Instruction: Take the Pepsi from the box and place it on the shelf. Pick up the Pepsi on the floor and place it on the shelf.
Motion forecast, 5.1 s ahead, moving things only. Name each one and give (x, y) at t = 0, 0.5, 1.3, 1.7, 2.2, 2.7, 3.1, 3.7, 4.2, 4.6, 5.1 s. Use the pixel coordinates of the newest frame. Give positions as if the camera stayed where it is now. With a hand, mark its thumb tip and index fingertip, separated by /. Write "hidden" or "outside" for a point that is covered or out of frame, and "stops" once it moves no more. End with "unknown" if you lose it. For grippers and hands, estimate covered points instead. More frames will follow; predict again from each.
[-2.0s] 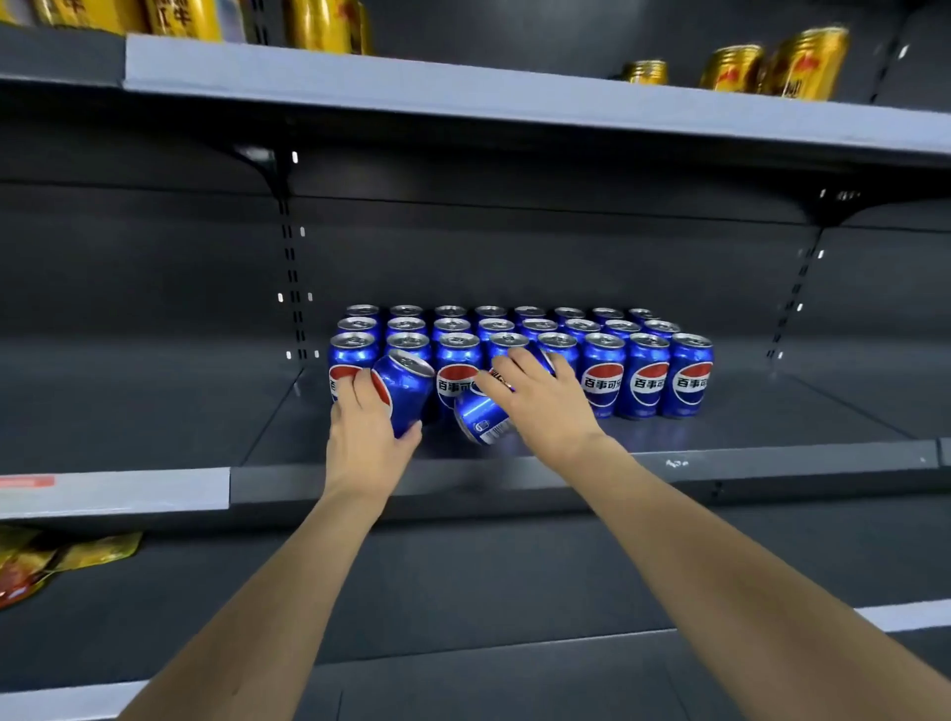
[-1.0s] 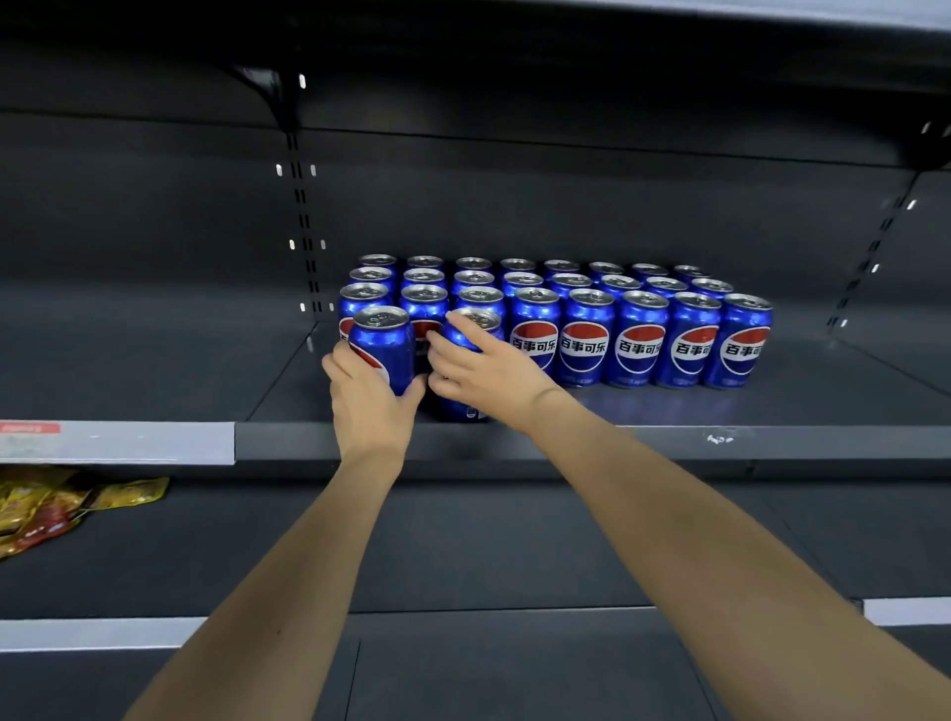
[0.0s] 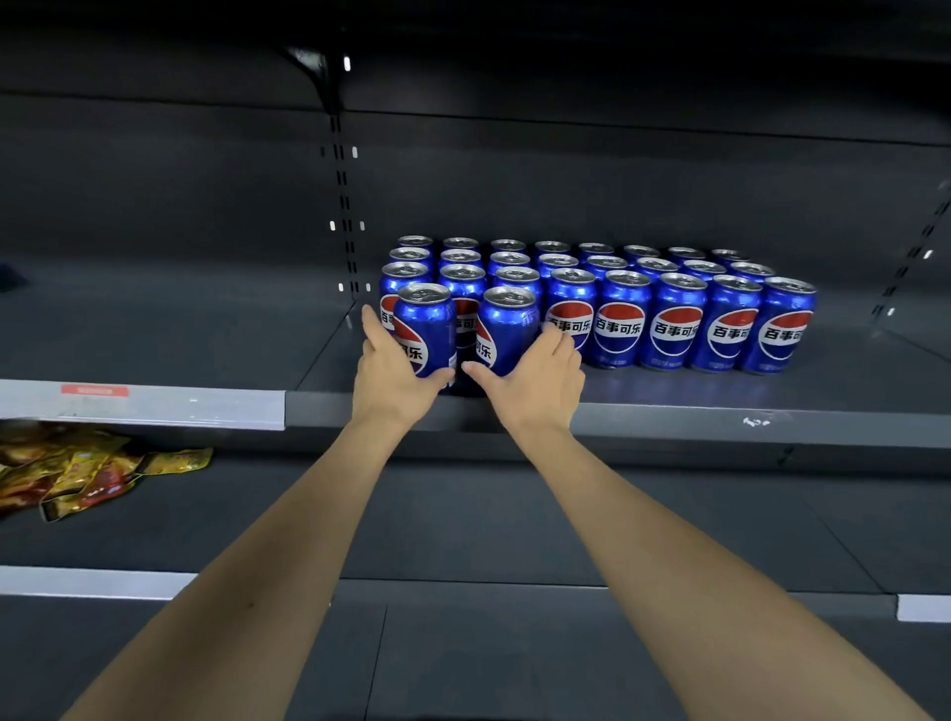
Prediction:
blue Pepsi can: (423, 330) (412, 332) (393, 329) (395, 331) (400, 331) (399, 331) stops
blue Pepsi can: (507, 334) (499, 332) (466, 333) (461, 335) (462, 335) (462, 335) stops
left hand: (452, 370)/(364, 305) (440, 372)/(384, 342) (426, 365)/(364, 343) (427, 373)/(367, 341) (427, 374)/(377, 350) (433, 374)/(365, 342) (436, 465)/(405, 444) outside outside outside outside
right hand: (468, 360)/(545, 322) (475, 364)/(519, 337) (445, 365)/(493, 314) (446, 367)/(479, 316) (453, 371)/(481, 321) (457, 380)/(509, 334) (480, 450)/(515, 419) outside outside outside outside

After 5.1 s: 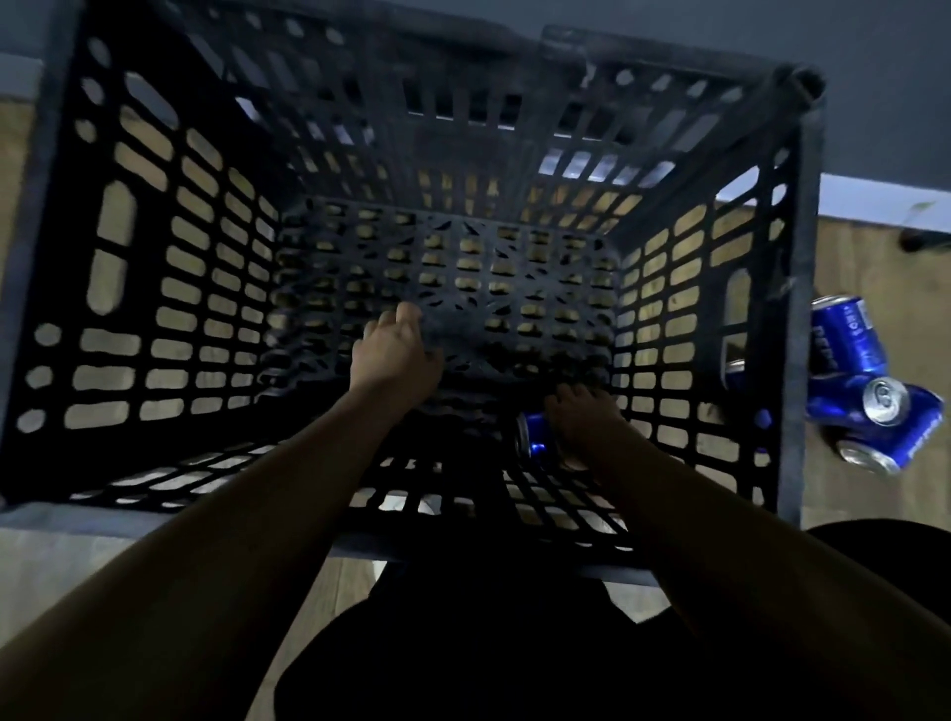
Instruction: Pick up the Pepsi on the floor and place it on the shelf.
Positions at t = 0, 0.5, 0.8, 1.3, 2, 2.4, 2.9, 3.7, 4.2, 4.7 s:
blue Pepsi can: (541, 434) (564, 394) hidden hidden hidden hidden hidden hidden hidden hidden
left hand: (441, 343)/(415, 319) (475, 330)/(439, 266) unknown
right hand: (559, 444)/(551, 396) (599, 428)/(571, 328) outside unknown

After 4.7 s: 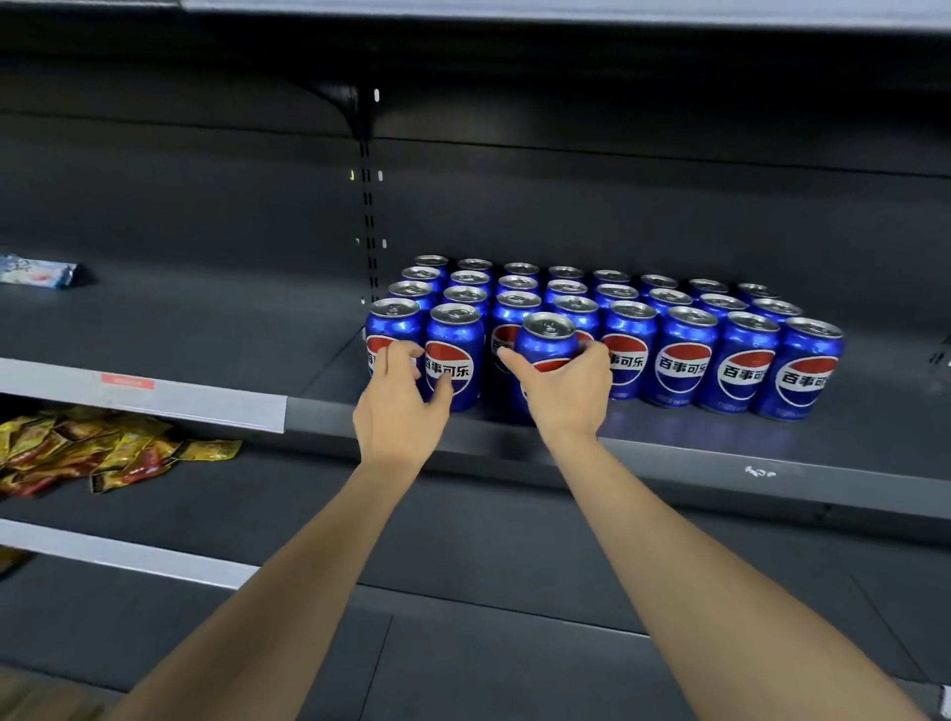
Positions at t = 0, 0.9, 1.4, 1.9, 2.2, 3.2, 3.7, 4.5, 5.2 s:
blue Pepsi can: (392, 336) (395, 349) (405, 350) stops
blue Pepsi can: (545, 364) (514, 364) (514, 363) (502, 360) (507, 360) (517, 361) stops
left hand: (442, 370)/(417, 350) (410, 385)/(348, 344) (416, 379)/(373, 350) (403, 375)/(366, 350) (406, 375)/(366, 351) (418, 377)/(379, 351) (418, 375)/(374, 322) (461, 422)/(469, 370) outside/(649, 676)
right hand: (502, 344)/(572, 342) (475, 400)/(547, 362) (455, 388)/(539, 374) (446, 385)/(536, 366) (473, 383)/(530, 371) (447, 360)/(511, 302) (427, 355)/(442, 297) (486, 420)/(506, 353) outside/(773, 702)

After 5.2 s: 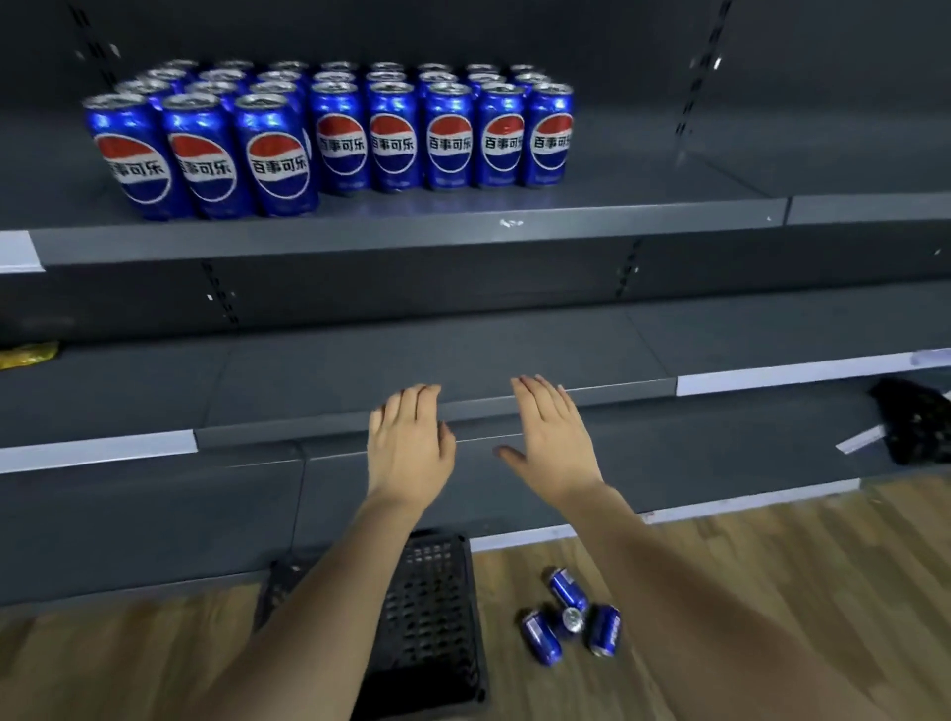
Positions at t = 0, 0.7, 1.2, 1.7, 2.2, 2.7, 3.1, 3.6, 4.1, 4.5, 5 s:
blue Pepsi can: (541, 636) (541, 636) (541, 636) (541, 636) (541, 636) (544, 645) (543, 645) (531, 597) (534, 599) (544, 591) (607, 488)
blue Pepsi can: (569, 620) (569, 620) (569, 620) (569, 620) (569, 620) (569, 620) (569, 620) (569, 620) (570, 625) (584, 594) (667, 493)
left hand: (440, 423)/(432, 386) (515, 481)/(502, 445) (625, 551)/(600, 514) (597, 609)/(583, 583) (547, 609)/(542, 615) (533, 641)/(543, 630) (530, 658)/(537, 630) (545, 612)/(522, 588) (551, 611)/(526, 591) (563, 603)/(536, 584) (632, 508)/(593, 482)
right hand: (499, 445)/(520, 380) (567, 473)/(579, 411) (667, 525)/(644, 470) (658, 599)/(625, 561) (602, 624)/(571, 598) (584, 631)/(554, 600) (585, 630)/(556, 598) (584, 643)/(556, 596) (575, 642)/(554, 610) (588, 612)/(572, 576) (667, 514)/(639, 450)

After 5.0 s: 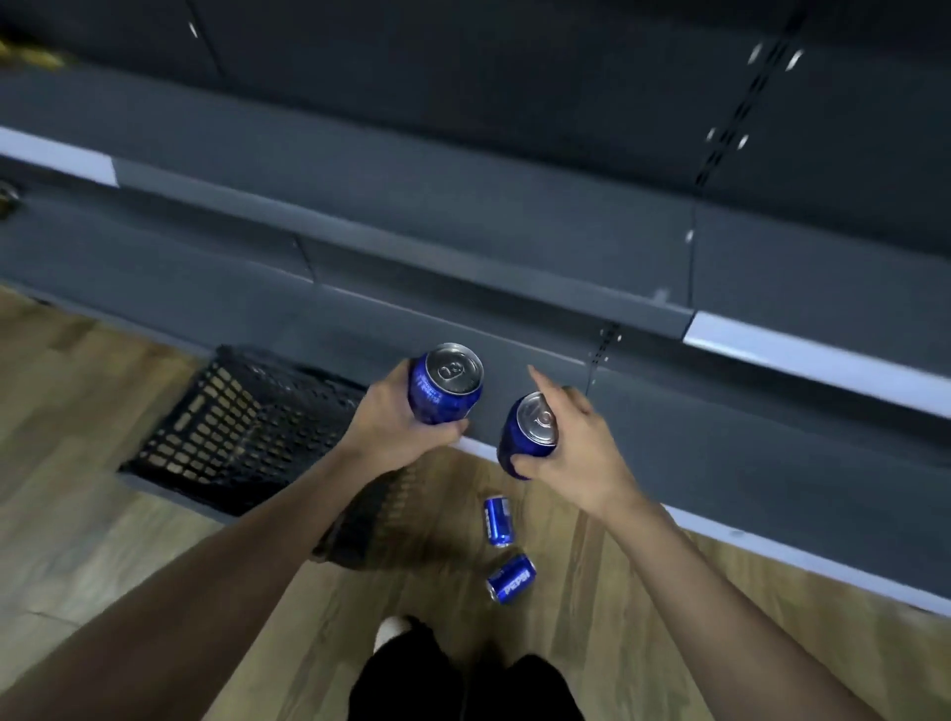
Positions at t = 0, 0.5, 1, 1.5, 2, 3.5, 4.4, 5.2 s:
blue Pepsi can: (444, 387) hidden hidden outside outside outside outside outside
blue Pepsi can: (529, 434) outside outside outside outside outside stops
left hand: (464, 428)/(439, 373) outside outside outside outside outside outside outside
right hand: (512, 460)/(528, 363) outside outside outside outside outside outside outside

